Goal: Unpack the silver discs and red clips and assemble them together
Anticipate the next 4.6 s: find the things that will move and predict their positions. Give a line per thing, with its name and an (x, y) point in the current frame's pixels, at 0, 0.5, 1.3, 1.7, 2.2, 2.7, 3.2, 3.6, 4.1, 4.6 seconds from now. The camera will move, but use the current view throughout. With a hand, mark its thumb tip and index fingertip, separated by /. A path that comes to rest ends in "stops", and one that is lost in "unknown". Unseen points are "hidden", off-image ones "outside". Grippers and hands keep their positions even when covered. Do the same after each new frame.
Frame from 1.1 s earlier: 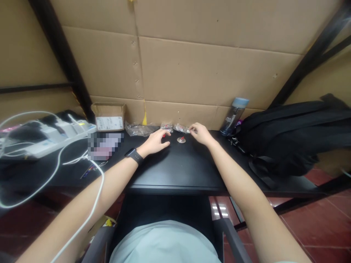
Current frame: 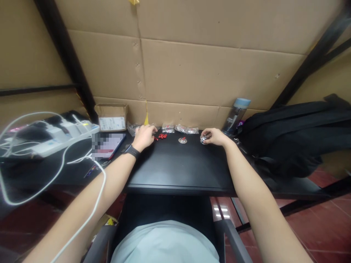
silver disc: (203, 139) (191, 136) (184, 137) (182, 139) (180, 137) (179, 138) stops
red clip: (159, 137) (160, 137) (166, 136) (175, 140) (177, 137) (178, 140) (175, 139) (175, 139) (177, 139) hidden
left hand: (153, 137)/(157, 133) (157, 142)/(158, 141) (165, 138)/(166, 139) (172, 142)/(172, 140) (175, 140)/(175, 138) (176, 140)/(177, 140) stops
right hand: (204, 143)/(202, 137) (191, 142)/(188, 133) (186, 144)/(181, 134) (186, 143)/(182, 137) (183, 141)/(180, 131) (181, 145)/(178, 132) stops

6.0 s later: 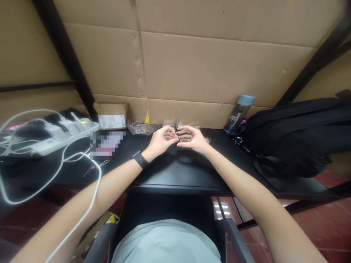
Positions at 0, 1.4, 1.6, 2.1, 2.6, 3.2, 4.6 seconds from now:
silver disc: (178, 137) (175, 134) (178, 136) (178, 137) (181, 136) (199, 132) (192, 140)
red clip: (177, 137) hidden (177, 136) (176, 138) (178, 136) (198, 132) (192, 139)
left hand: (179, 140)/(175, 135) (178, 138)/(175, 129) (178, 142)/(178, 131) (177, 144)/(180, 134) (175, 143)/(177, 134) (172, 139)/(175, 133) (148, 137)/(149, 132)
right hand: (179, 146)/(178, 130) (179, 142)/(177, 130) (182, 138)/(179, 133) (180, 139)/(179, 138) (182, 137)/(181, 138) (199, 132)/(198, 132) (195, 136)/(194, 136)

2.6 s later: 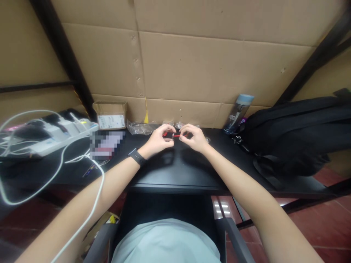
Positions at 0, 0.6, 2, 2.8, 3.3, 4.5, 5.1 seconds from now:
silver disc: (180, 136) (199, 132) (191, 139) stops
red clip: (177, 136) (198, 132) (192, 138) stops
left hand: (174, 143)/(176, 133) (171, 139)/(174, 133) (148, 137)/(149, 132) (149, 135)/(146, 124) (143, 127)/(145, 128) (144, 130)/(146, 115) (145, 128)/(145, 111)
right hand: (181, 137)/(181, 138) (198, 131)/(198, 131) (194, 136)/(193, 136) stops

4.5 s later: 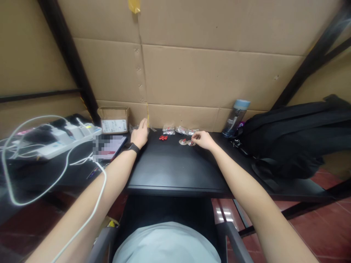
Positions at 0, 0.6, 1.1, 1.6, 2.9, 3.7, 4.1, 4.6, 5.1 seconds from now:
silver disc: (190, 142) (190, 142) (190, 142) (190, 142) (193, 141) (184, 131) (182, 132) (180, 135) (180, 136)
silver disc: (183, 142) (183, 142) (183, 142) (183, 142) (185, 142) (179, 131) (180, 132) (179, 135) (179, 136)
red clip: (191, 142) (191, 142) (191, 142) (191, 142) (194, 139) (186, 128) (184, 131) (181, 136) (180, 136)
small clear plastic bag: (151, 131) (150, 131) (173, 132) hidden (181, 155) stops
left hand: (145, 134)/(147, 119) (146, 132)/(146, 116) (164, 137)/(170, 132) unknown
right hand: (193, 140)/(192, 141) (193, 140)/(192, 141) (195, 138)/(194, 138) (197, 140)/(194, 137) (194, 139)/(193, 140) (188, 128)/(188, 128) (182, 134)/(183, 132) (182, 141)/(182, 134) (182, 143)/(181, 132)

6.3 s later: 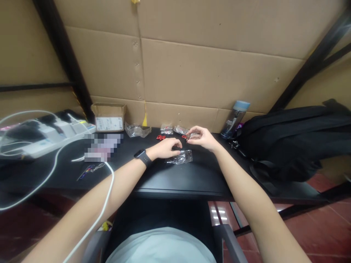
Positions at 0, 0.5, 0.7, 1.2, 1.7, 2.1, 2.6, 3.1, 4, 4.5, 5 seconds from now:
silver disc: (188, 136) (187, 144) (186, 146) (186, 149) (186, 150) (187, 146) (187, 145) (186, 144) (182, 140) (177, 147) (178, 142)
silver disc: (186, 136) (187, 144) (186, 146) (185, 149) (185, 150) (186, 146) (186, 145) (186, 144) (181, 140) (177, 147) (178, 142)
red clip: (184, 137) (184, 144) (183, 146) (182, 150) (182, 150) (182, 146) (184, 145) (183, 143) (181, 140) (179, 140) (178, 140)
small clear plastic bag: (182, 157) (181, 155) (180, 156) (176, 158) (173, 160) (174, 156) (176, 158) (177, 155) (177, 150) (176, 148) (177, 142)
left hand: (180, 153)/(182, 148) (181, 164)/(185, 154) (179, 162)/(182, 153) (176, 156)/(181, 151) (177, 153)/(177, 154) (179, 148)/(179, 148) (180, 148)/(180, 148) (183, 147)/(181, 145) (182, 140)/(179, 140) (181, 138)/(180, 138) (180, 135)/(178, 134)
right hand: (189, 143)/(190, 134) (191, 150)/(189, 141) (190, 152)/(188, 143) (190, 155)/(186, 146) (189, 156)/(185, 146) (190, 152)/(187, 142) (192, 152)/(188, 141) (191, 153)/(185, 141) (182, 142)/(182, 133) (183, 141)/(179, 139) (184, 139)/(185, 129)

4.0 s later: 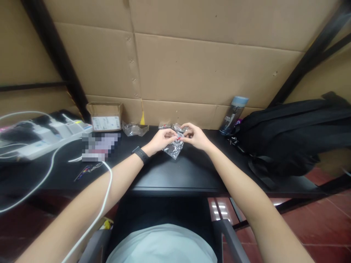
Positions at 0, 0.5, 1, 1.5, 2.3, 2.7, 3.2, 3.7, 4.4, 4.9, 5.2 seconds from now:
silver disc: (179, 138) (175, 144) (175, 140) (179, 144) (177, 144) (176, 146) (178, 147) (179, 148) (179, 146) stops
silver disc: (179, 138) (175, 144) (175, 140) (179, 144) (177, 144) (176, 146) (178, 147) (179, 148) (179, 146) stops
red clip: (178, 138) (177, 138) (175, 137) (179, 144) (177, 144) (176, 146) hidden hidden hidden hidden hidden
small clear plastic bag: (174, 148) (173, 146) (175, 140) (180, 138) (178, 142) (177, 144) (178, 146) (179, 148) (180, 146) stops
left hand: (179, 138)/(177, 137) (179, 136)/(177, 135) (177, 132)/(175, 132) (178, 142)/(175, 132) (173, 140)/(173, 139) (173, 141)/(172, 140) (173, 150)/(178, 142) (173, 152)/(180, 151) (176, 153)/(178, 153) (175, 151)/(175, 154) (174, 151)/(175, 153)
right hand: (180, 140)/(180, 131) (180, 138)/(177, 137) (182, 136)/(182, 127) (184, 135)/(185, 126) (183, 141)/(183, 133) (183, 143)/(182, 135) (184, 145)/(181, 143) (186, 147)/(181, 148) (181, 151)/(183, 149) (183, 151)/(184, 146) (183, 150)/(180, 140)

